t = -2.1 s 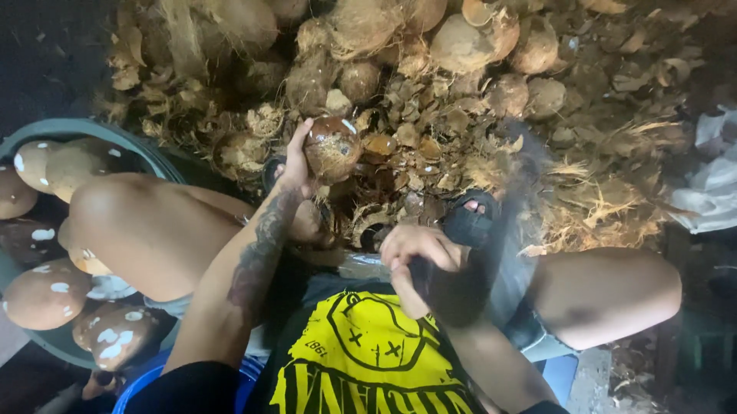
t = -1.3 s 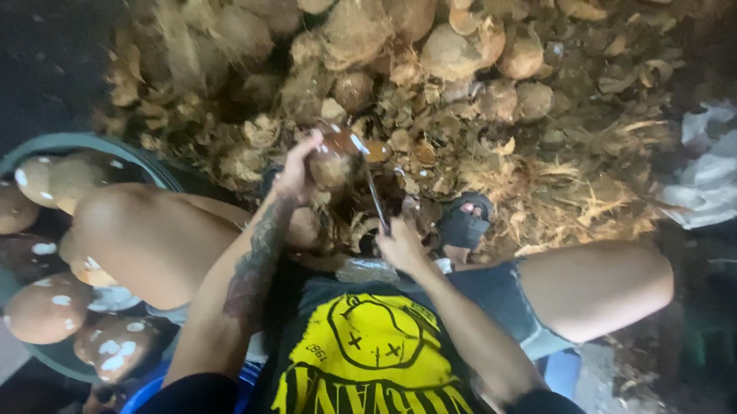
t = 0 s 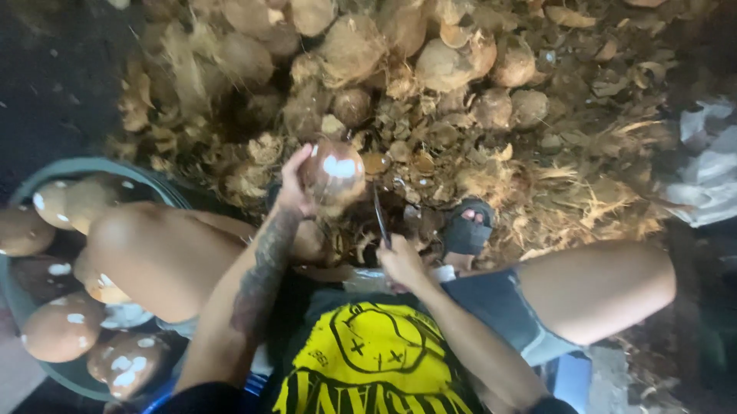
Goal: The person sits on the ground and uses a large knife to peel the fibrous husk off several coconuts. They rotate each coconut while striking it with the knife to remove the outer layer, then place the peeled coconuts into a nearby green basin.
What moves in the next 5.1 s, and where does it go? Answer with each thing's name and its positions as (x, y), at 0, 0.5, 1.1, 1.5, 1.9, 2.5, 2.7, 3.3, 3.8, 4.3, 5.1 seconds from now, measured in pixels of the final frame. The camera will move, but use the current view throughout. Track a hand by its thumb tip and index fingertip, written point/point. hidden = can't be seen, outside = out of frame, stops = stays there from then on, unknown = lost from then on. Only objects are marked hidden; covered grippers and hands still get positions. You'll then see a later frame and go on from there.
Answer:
shelled brown coconut with white spots: (333, 174) (328, 165) (336, 164) (331, 162) (337, 163) (320, 150) (325, 163) (328, 169) (329, 162) (331, 162) (327, 157)
large curved knife: (382, 224) (372, 216) (367, 208) (466, 236) (379, 215) (383, 190) (464, 259) (461, 284) (433, 184) (366, 202) (495, 232)
left hand: (311, 142)/(332, 144) (309, 133)/(315, 152) (330, 150)/(341, 156) (316, 145)/(330, 144) (313, 138)/(336, 135) (282, 133)/(317, 132) (296, 138)/(325, 146) (300, 141)/(325, 147) (304, 138)/(326, 147) (308, 139)/(333, 144) (302, 131)/(332, 135)
right hand: (377, 254)/(380, 255) (373, 249)/(375, 247) (373, 246)/(381, 231) (383, 256)/(387, 259) (379, 245)/(381, 247) (380, 238)/(384, 239) (386, 251)/(395, 253) (382, 227)/(385, 258) (392, 242)/(392, 242) (371, 248)/(374, 246) (380, 256)/(386, 262)

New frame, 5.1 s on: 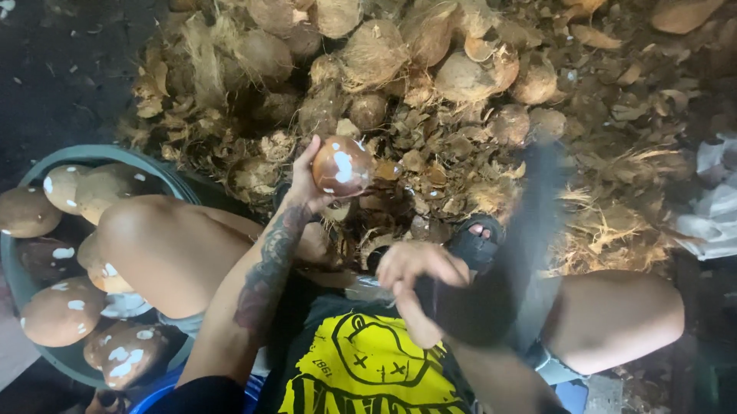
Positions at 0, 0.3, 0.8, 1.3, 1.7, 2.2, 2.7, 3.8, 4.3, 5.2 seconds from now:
shelled brown coconut with white spots: (342, 167) (346, 182) (345, 169) (337, 161) (338, 162) (339, 168) (334, 168) (339, 174) stops
large curved knife: (512, 265) (402, 226) (384, 214) (387, 202) (391, 210) (449, 293) (460, 268) (433, 227) (375, 211) (373, 216)
right hand: (393, 278)/(399, 285) (391, 254)/(390, 262) (377, 256)/(380, 240) (367, 250)/(377, 249) (395, 245)/(389, 242) (389, 262)/(393, 254) (417, 253)/(408, 252) (391, 265)/(390, 264) (382, 258)/(383, 239) (380, 263)/(381, 255)

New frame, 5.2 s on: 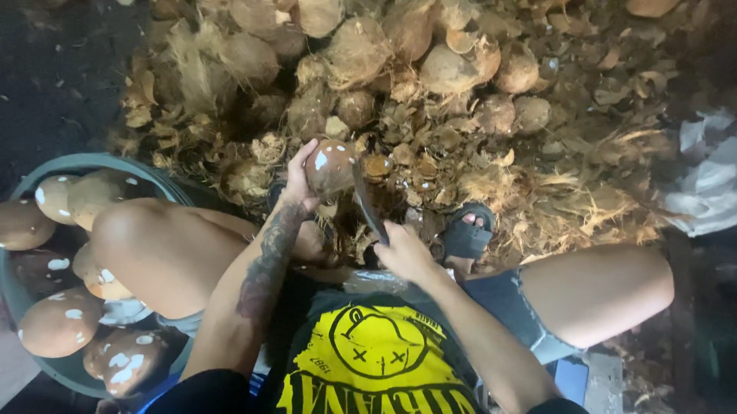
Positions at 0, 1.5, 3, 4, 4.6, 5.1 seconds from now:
shelled brown coconut with white spots: (332, 168) (346, 173) (344, 172) (326, 162) stops
large curved knife: (368, 207) (384, 226) (504, 250) (544, 309) (434, 298) (407, 201)
left hand: (318, 140)/(333, 150) (325, 147)/(340, 147) (334, 152)/(348, 161) (302, 136)/(335, 139) (307, 140)/(327, 146) (298, 137)/(330, 134)
right hand: (378, 253)/(378, 245) (382, 253)/(384, 260) (402, 262)/(407, 264) (410, 274)/(416, 287) (381, 258)/(380, 245) (376, 240)/(383, 240)

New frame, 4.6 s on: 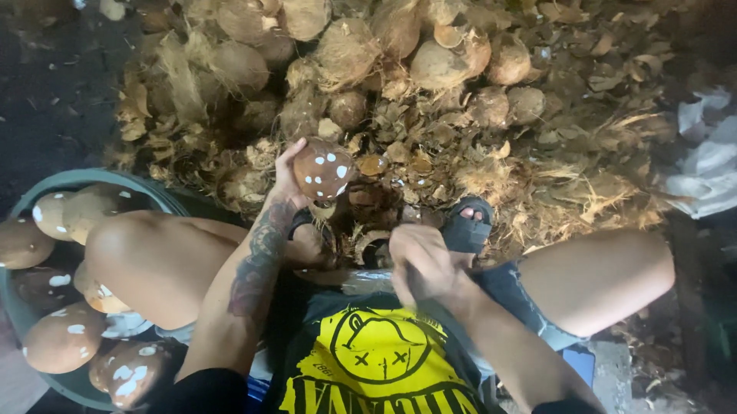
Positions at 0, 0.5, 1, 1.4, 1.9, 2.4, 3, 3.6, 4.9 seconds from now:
shelled brown coconut with white spots: (321, 169) (320, 163) (312, 157) (316, 168) (320, 161) (337, 170) (241, 86) outside outside
large curved knife: (435, 293) (405, 196) (385, 209) (377, 209) (377, 204) (404, 181) hidden hidden (397, 220)
left hand: (302, 140)/(322, 145) (291, 137)/(323, 133) (286, 131)/(313, 132) (295, 139)/(322, 140) (296, 135)/(324, 138) (316, 137)/(339, 148) (206, 51)/(241, 37) outside outside
right hand: (380, 255)/(379, 242) (373, 237)/(380, 236) (372, 234)/(371, 240) (371, 238)/(370, 232) (370, 228)/(373, 228) (401, 207)/(411, 190) (257, 62)/(252, 47) (58, 224)/(52, 220) (44, 0)/outside

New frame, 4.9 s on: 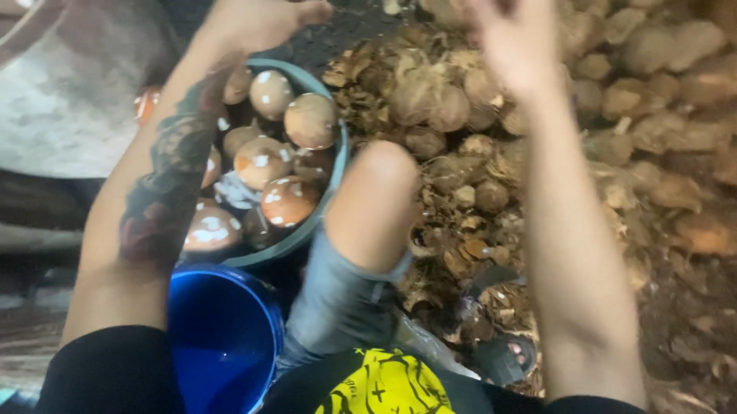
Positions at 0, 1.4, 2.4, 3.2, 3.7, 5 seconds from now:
fibrous tan coconut: (417, 92) (460, 114) (541, 251) (503, 258) (497, 263) (501, 248)
tuft of coconut husk fibre: hidden hidden (671, 256) (608, 247) (609, 259) (572, 209)
left hand: (352, 12)/(324, 23) (461, 120)/(458, 82) (538, 295)/(569, 224) (516, 252)/(527, 222) (492, 267)/(524, 247) (498, 237)/(515, 215)
right hand: (470, 0)/outside (574, 298)/(567, 287) (590, 233)/(580, 248) (546, 217)/(543, 229) (609, 221)/(566, 248) (514, 221)/(532, 208)

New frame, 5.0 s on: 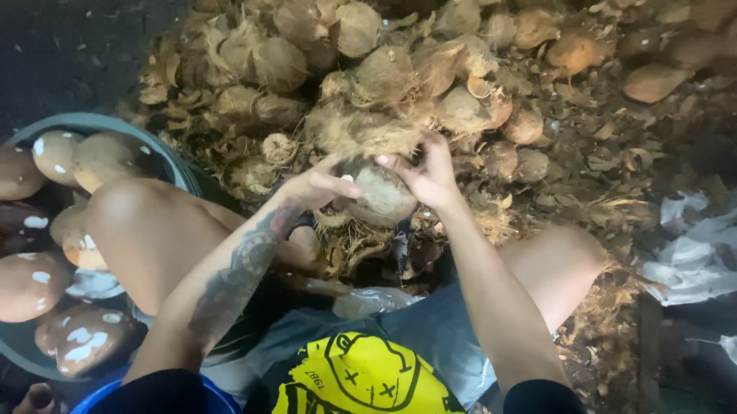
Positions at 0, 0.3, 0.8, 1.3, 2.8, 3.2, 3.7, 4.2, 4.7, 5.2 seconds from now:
large curved knife: (401, 247) (401, 247) (401, 247) (401, 247) (401, 254) (426, 203) (417, 219) (396, 242) (377, 239) (417, 277)
fibrous tan coconut: (380, 190) (382, 205) (387, 191) (358, 168) (344, 167) (377, 192) (356, 178) (351, 184) stops
tuft of coconut husk fibre: (374, 135) (411, 145) (537, 124) (483, 222) (491, 222) stops
left hand: (370, 182)/(378, 150) (389, 185)/(401, 172) (370, 210)/(397, 150) (339, 154)/(359, 139) (320, 139)/(341, 144) (367, 158)/(369, 151) (336, 147)/(364, 158) (334, 157)/(350, 167) (340, 153)/(353, 164) (344, 158)/(346, 161)
right hand: (373, 159)/(381, 138) (381, 162)/(391, 158) (563, 107)/(555, 100) (498, 226)/(506, 211) (382, 262)/(382, 265) (402, 204)/(398, 206) (383, 250)/(392, 243) (375, 290)/(372, 291) (371, 285)/(373, 287) (369, 276)/(376, 260)

